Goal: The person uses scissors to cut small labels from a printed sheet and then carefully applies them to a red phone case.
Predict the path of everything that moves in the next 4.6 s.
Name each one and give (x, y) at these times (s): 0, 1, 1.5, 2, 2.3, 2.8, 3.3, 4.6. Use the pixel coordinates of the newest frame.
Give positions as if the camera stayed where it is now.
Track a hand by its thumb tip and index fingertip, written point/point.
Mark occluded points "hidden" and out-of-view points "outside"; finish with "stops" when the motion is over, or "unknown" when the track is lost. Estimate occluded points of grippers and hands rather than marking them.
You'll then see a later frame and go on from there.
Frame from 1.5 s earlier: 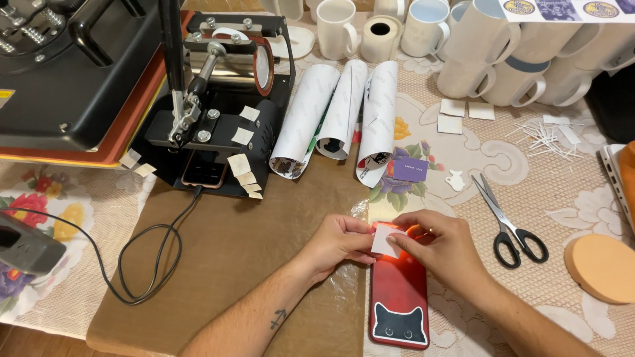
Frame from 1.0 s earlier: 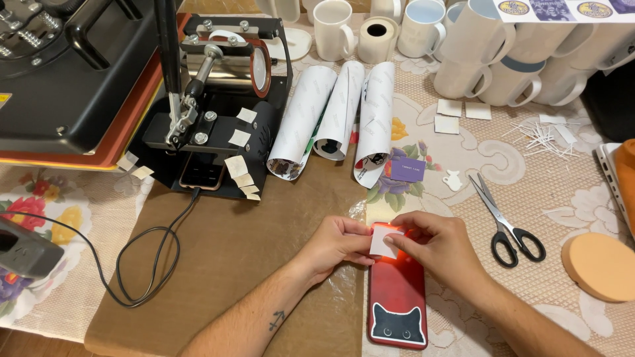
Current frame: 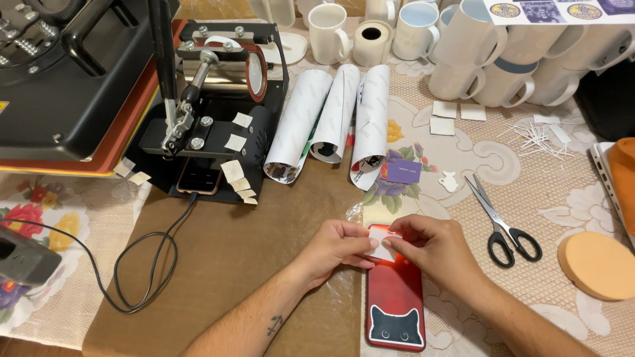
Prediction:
left hand: (375, 241)/(377, 239) (365, 230)/(365, 226) (368, 241)/(369, 235) (371, 242)/(371, 237) (370, 242)/(371, 237) (370, 234)/(372, 228) (374, 241)/(376, 233) (375, 242)/(379, 245)
right hand: (389, 242)/(391, 231) (396, 232)/(397, 237) (394, 240)/(396, 244) (399, 240)/(401, 244) (398, 241)/(401, 245) (394, 240)/(395, 244) (395, 241)/(396, 244) (397, 245)/(397, 249)

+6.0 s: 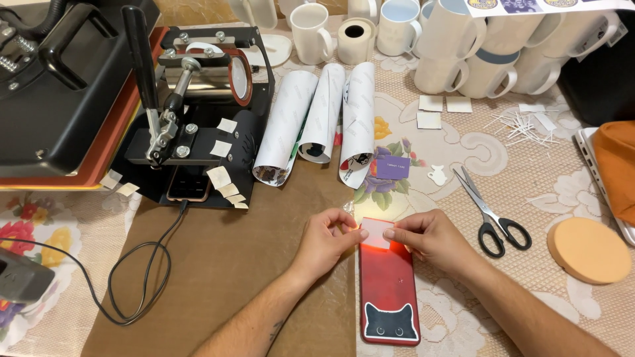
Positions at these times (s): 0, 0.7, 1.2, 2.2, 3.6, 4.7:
small red printed label: (378, 237) (377, 236) (378, 224) (412, 207) stops
left hand: (364, 235)/(358, 225) (363, 236)/(358, 231) (365, 240)/(359, 230) (360, 229)/(362, 225) (355, 219)/(357, 225) (361, 235)/(363, 233)
right hand: (386, 236)/(385, 235) (385, 235)/(385, 234) (385, 236)/(383, 230) (421, 200)/(431, 194) (384, 232)/(383, 237) (380, 239)/(381, 241)

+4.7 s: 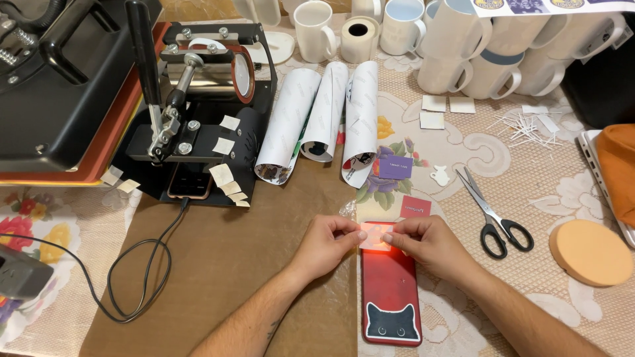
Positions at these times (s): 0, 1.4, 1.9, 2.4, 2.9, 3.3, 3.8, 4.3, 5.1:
right hand: (383, 239)/(383, 241) (385, 235)/(382, 236) (383, 239)/(380, 234) (384, 239)/(384, 245) (384, 237)/(387, 248) (405, 216)/(406, 235) (385, 236)/(383, 235) (388, 227)/(388, 239) (383, 241)/(381, 241)

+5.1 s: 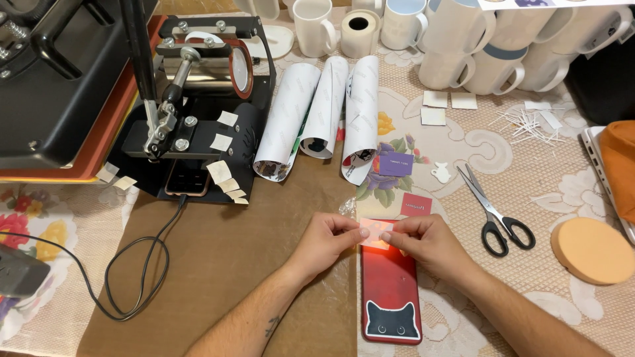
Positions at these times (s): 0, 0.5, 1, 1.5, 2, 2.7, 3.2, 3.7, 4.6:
small red printed label: (417, 204) (417, 204) (417, 204) (417, 204) (417, 204) (417, 204) (388, 217) (382, 226) (377, 233)
right hand: (383, 239)/(381, 239) (385, 236)/(384, 239) (401, 213)/(399, 216) (425, 196)/(424, 205) (427, 195)/(424, 191) (421, 213)/(426, 202) (396, 225)/(399, 212) (391, 231)/(390, 224) (388, 232)/(380, 232)

